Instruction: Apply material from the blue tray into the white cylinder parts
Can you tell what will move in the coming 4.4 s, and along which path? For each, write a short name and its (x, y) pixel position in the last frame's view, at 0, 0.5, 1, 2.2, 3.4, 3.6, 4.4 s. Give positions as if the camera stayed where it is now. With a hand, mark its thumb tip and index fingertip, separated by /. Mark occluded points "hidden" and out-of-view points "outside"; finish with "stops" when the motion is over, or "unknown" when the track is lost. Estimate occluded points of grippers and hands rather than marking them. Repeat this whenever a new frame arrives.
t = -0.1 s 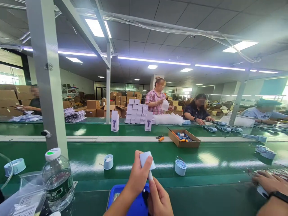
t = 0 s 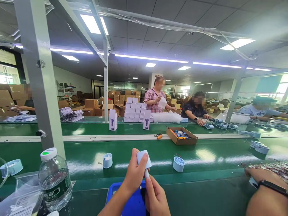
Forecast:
white pen-shaped applicator tool: (147, 175) (144, 175) (147, 173) (134, 191) (144, 189) (139, 194) (147, 180)
pale blue-white cylinder part: (144, 159) (138, 153) (129, 165) (124, 175) stops
pale blue-white cylinder part: (108, 160) (108, 160) (108, 160) (112, 165) (108, 164) (110, 164) (124, 164)
left hand: (147, 154)/(143, 159) (136, 150)/(129, 150) (132, 170)/(133, 158) (121, 160)/(119, 162) (121, 154)/(116, 157) (122, 153)/(118, 155) (133, 154)/(131, 156)
right hand: (147, 178)/(139, 174) (144, 177)/(138, 179) (145, 177)/(141, 176) (133, 191)/(133, 189) (141, 185)/(142, 190) (136, 190)/(138, 195) (146, 183)/(146, 177)

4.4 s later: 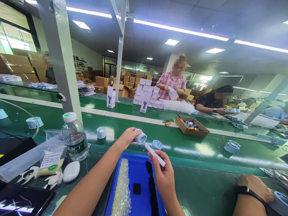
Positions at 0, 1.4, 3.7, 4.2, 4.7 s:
white pen-shaped applicator tool: (154, 155) (151, 152) (154, 158) (151, 166) (164, 153)
pale blue-white cylinder part: (140, 137) (147, 134) (168, 143) stops
left hand: (144, 131)/(141, 133) (150, 131)/(142, 132) unknown
right hand: (154, 157)/(153, 153) (149, 157)/(147, 151) (150, 156)/(152, 162) (146, 167)/(149, 171) (163, 150)/(161, 151)

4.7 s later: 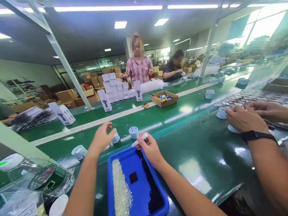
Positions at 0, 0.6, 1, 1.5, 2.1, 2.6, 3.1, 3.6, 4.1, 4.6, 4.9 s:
white pen-shaped applicator tool: (140, 140) (135, 141) (136, 141) (136, 141) (130, 149) (129, 150) (131, 146) (132, 143) (133, 144) (129, 150) (125, 157)
pale blue-white cylinder part: (115, 137) (106, 134) (109, 135) (109, 137) (105, 137) (93, 149) (85, 141) (100, 141) (99, 143) (101, 148) (101, 148)
pale blue-white cylinder part: (80, 152) (80, 152) (80, 152) (80, 152) (80, 152) (80, 152) (80, 152) (80, 152) (80, 152) (103, 145) (98, 140)
right hand: (137, 138)/(139, 139) (135, 142)/(135, 140) (135, 143)/(135, 139) (135, 143)/(135, 139) (128, 152)/(124, 152) (128, 153)/(125, 153) unknown

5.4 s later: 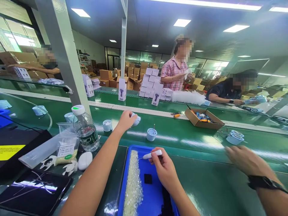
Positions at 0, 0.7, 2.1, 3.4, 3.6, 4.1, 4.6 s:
white pen-shaped applicator tool: (152, 154) (166, 154) (158, 161) (170, 147) (169, 147) (161, 148) (162, 145)
pale blue-white cylinder part: (135, 119) (137, 120) (141, 124) (157, 129) (161, 129) (171, 133) (158, 118)
left hand: (136, 115)/(132, 118) (139, 114)/(133, 116) (145, 117)/(139, 119) (159, 122)/(152, 126) (159, 122)/(153, 126) (163, 120)/(154, 130) (157, 116)/(148, 117)
right hand: (153, 152)/(151, 153) (163, 148)/(165, 154) (153, 158)/(154, 163) (171, 149)/(167, 141) (169, 148)/(165, 142) (161, 150)/(152, 145) (164, 146)/(156, 142)

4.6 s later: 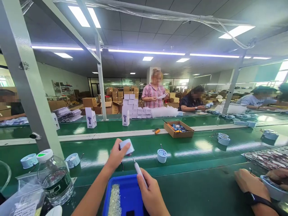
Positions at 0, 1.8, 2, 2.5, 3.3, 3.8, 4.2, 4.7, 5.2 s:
white pen-shaped applicator tool: (140, 172) (144, 176) (144, 176) (138, 184) (143, 178) (147, 172) (147, 172) (138, 177) (145, 172)
pale blue-white cylinder part: (127, 147) (121, 163) stops
pale blue-white cylinder part: hidden hidden (112, 144) (111, 146) (126, 159) (130, 159) (131, 160) (129, 161) (136, 158)
right hand: (139, 174)/(135, 170) (142, 174)/(143, 174) (141, 175)/(142, 174) (135, 182)/(136, 182) (143, 179)/(143, 175) (146, 173)/(146, 169) (146, 173)/(146, 169) (136, 182)/(133, 184) (141, 177)/(139, 175)

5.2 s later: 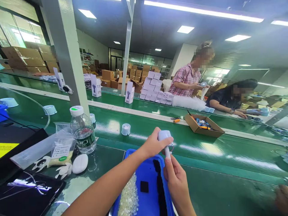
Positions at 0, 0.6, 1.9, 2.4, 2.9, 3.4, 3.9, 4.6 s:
white pen-shaped applicator tool: (167, 154) (158, 161) (161, 162) (158, 165) (158, 165) (158, 164) (148, 175) (168, 156)
pale blue-white cylinder part: (165, 139) (142, 134) (157, 142) stops
pale blue-white cylinder part: (126, 129) (126, 129) (132, 115) (135, 117) (141, 127) (142, 128) (143, 130) (154, 136)
left hand: (173, 139)/(162, 137) (148, 137)/(145, 132) (130, 108)/(130, 108) (134, 109)/(131, 111) (144, 119)/(139, 122) (146, 120)/(140, 122) (148, 123)/(141, 124) (158, 129)/(153, 131)
right hand: (165, 158)/(159, 154) (158, 160)/(158, 159) (159, 159)/(158, 161) (155, 161)/(155, 163) (155, 164)/(154, 165) (154, 161)/(154, 164) (145, 174)/(146, 176) (168, 158)/(167, 153)

